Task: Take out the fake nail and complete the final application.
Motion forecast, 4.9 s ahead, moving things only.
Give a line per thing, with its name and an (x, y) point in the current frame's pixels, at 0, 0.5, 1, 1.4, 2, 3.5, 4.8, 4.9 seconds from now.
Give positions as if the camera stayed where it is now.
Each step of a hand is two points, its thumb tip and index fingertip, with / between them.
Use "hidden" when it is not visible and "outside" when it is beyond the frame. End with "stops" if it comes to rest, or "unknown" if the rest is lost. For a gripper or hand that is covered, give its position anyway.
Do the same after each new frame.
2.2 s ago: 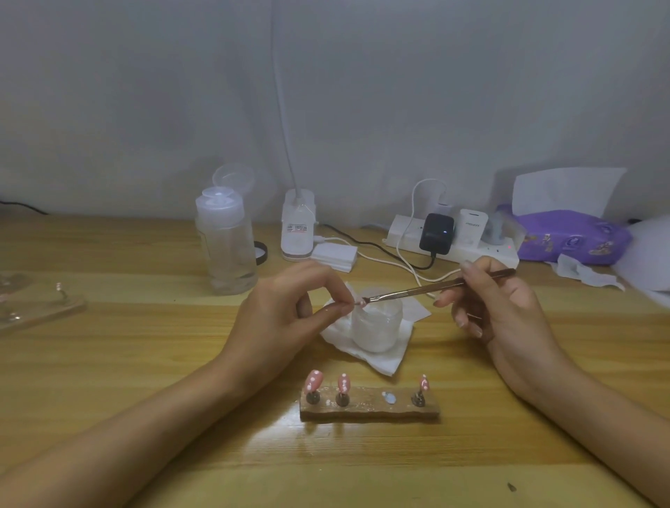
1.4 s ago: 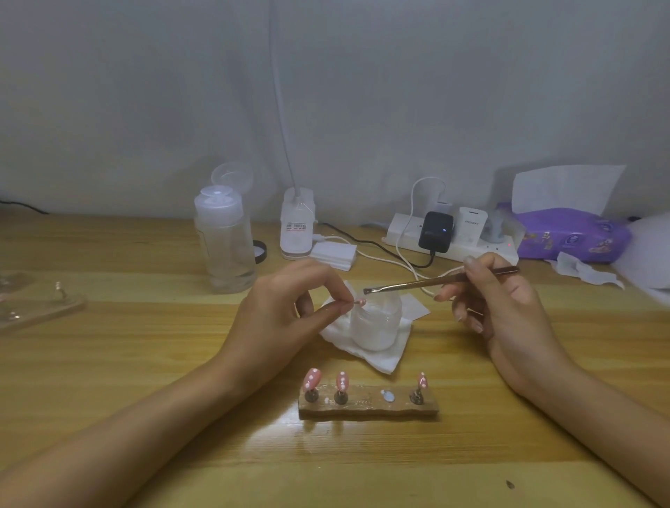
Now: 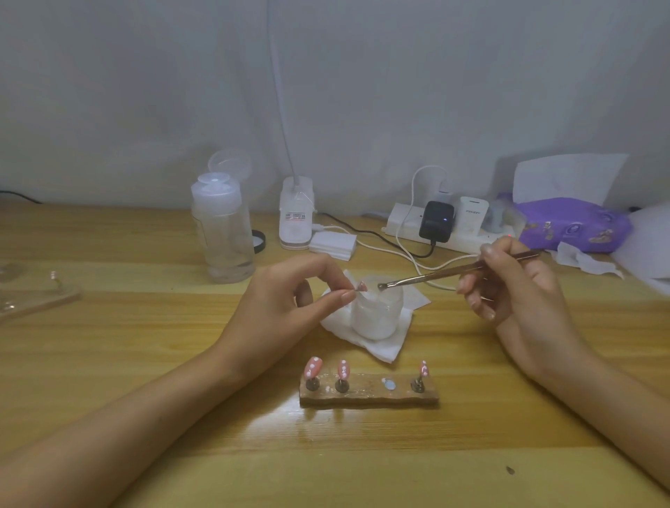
brown-handled nail brush: (459, 270) (445, 275) (440, 278) (446, 271) (441, 270) (445, 276) stops
right hand: (489, 245)/(492, 266) (472, 250)/(479, 271) (468, 252)/(472, 273) (473, 247)/(479, 269) (472, 246)/(472, 269) (466, 247)/(474, 272) stops

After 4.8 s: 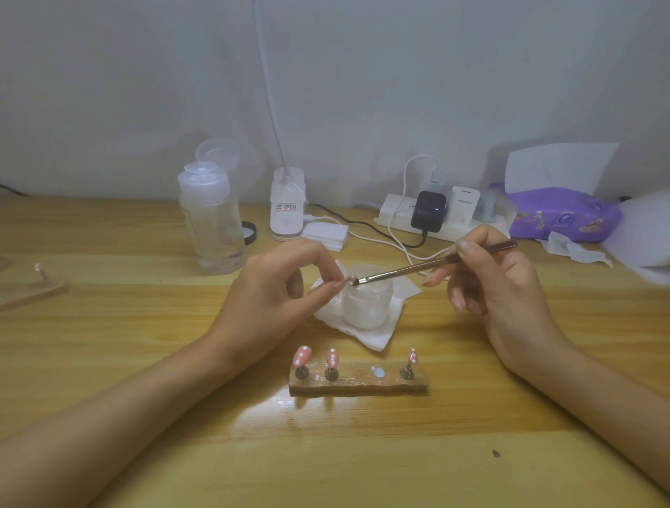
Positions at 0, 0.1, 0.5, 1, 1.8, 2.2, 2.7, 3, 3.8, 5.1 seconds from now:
brown-handled nail brush: (434, 264) (435, 264) (484, 238) (464, 236) (434, 263) (447, 254) (456, 256) (454, 259) (452, 261) (420, 249)
pink polka-dot fake nail on metal peg: (351, 280) (350, 281) (350, 281) (350, 281) (351, 279) (345, 273) (372, 258) (408, 373) (385, 362) (385, 362)
small pink polka-dot fake nail on metal peg: (411, 360) (411, 360) (411, 360) (411, 360) (411, 360) (411, 360) (411, 360) (411, 360) (412, 360) (325, 246)
left hand: (339, 283)/(334, 287) (341, 284)/(334, 286) (339, 282)/(333, 286) (339, 282)/(332, 286) (341, 283)/(332, 286) (338, 280)/(334, 284) (373, 259)/(361, 258) (426, 395)/(418, 357) (439, 376)/(412, 349) (335, 253)/(341, 252)
right hand: (457, 237)/(459, 259) (457, 238)/(460, 260) (503, 204)/(509, 225) (494, 206)/(494, 226) (463, 231)/(465, 255) (478, 229)/(476, 251) (485, 231)/(486, 250) (483, 233)/(482, 252) (478, 233)/(474, 254) (416, 221)/(426, 244)

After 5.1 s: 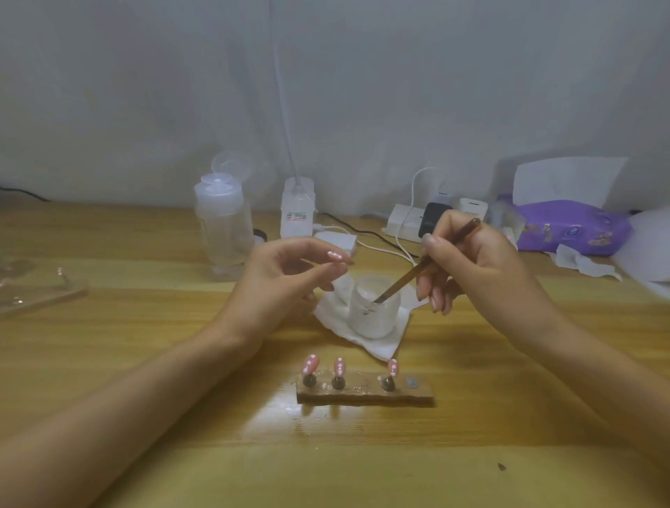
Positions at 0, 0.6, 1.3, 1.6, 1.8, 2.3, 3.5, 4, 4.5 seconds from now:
brown-handled nail brush: (427, 262) (453, 263) (440, 268) (437, 269) (440, 270) (437, 270) (449, 268) (439, 269) (440, 272)
small pink polka-dot fake nail on metal peg: (335, 257) (348, 276) (357, 289) stops
left hand: (345, 265)/(350, 263) (345, 283)/(343, 276) (346, 296)/(345, 294) (345, 294)/(342, 295) (346, 295)/(342, 294) (349, 294)/(343, 292) (345, 297)/(340, 299) (347, 297)/(342, 298) (348, 295)/(345, 295)
right hand: (424, 234)/(434, 257) (483, 238)/(481, 255) (468, 245)/(468, 264) (468, 245)/(467, 265) (467, 244)/(469, 267) (467, 245)/(464, 267) (473, 240)/(477, 263) (451, 239)/(458, 262) (472, 247)/(464, 265)

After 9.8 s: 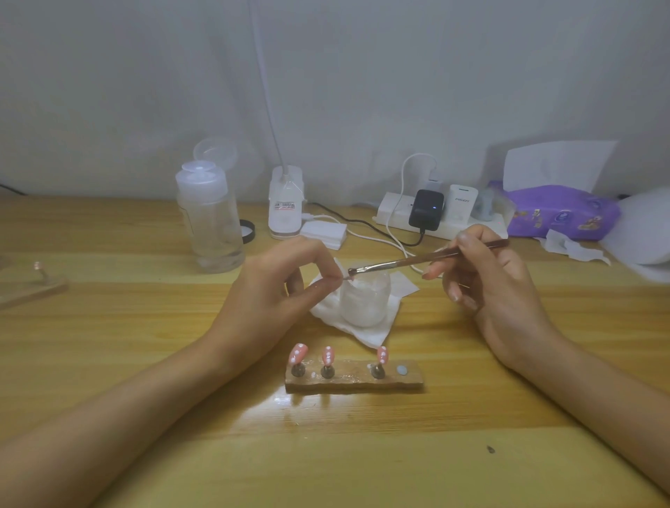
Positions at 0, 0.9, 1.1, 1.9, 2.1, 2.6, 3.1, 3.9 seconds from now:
brown-handled nail brush: (428, 258) (426, 259) (430, 257) (444, 254) (470, 244) (494, 261) (424, 257) (428, 257)
right hand: (459, 231)/(456, 253) (453, 233)/(452, 255) (460, 230)/(459, 252) (469, 225)/(471, 246) (494, 208)/(497, 231) (509, 232)/(507, 236) (455, 232)/(449, 252) (457, 231)/(459, 253)

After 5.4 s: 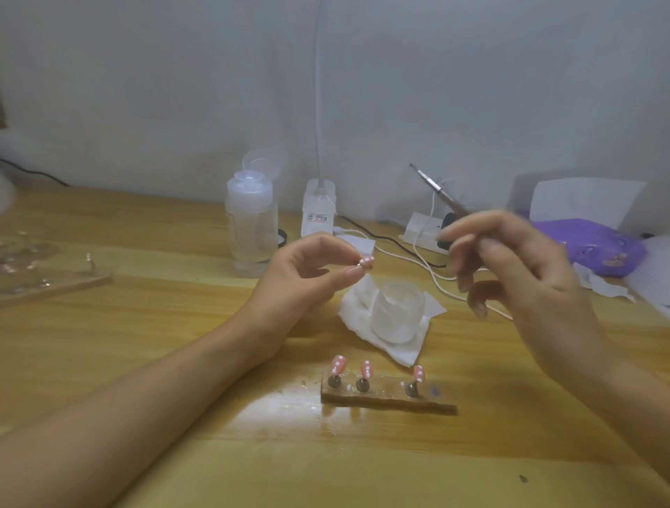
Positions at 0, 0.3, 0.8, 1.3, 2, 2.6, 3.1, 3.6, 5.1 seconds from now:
brown-handled nail brush: (456, 206) (398, 206) (378, 204) (473, 309) (479, 332) (536, 254) (581, 191) (477, 269) (463, 275)
pink polka-dot fake nail on metal peg: (417, 377) (417, 377) (417, 377) (417, 377) (417, 377) (421, 386) (376, 197) (360, 261) (381, 290)
small pink polka-dot fake nail on metal peg: (364, 262) (362, 256) (362, 256) (467, 358) (444, 379) stops
left hand: (371, 269)/(360, 264) (369, 267)/(359, 261) (370, 275)/(367, 237) (332, 229)/(344, 287) (420, 421)/(424, 346) (416, 398)/(441, 361) (393, 202)/(377, 133) (369, 265)/(360, 229) (375, 294)/(378, 295)
right hand: (473, 242)/(445, 240) (375, 266)/(374, 250) (356, 266)/(360, 263) (460, 375)/(470, 369) (451, 395)/(447, 369) unknown

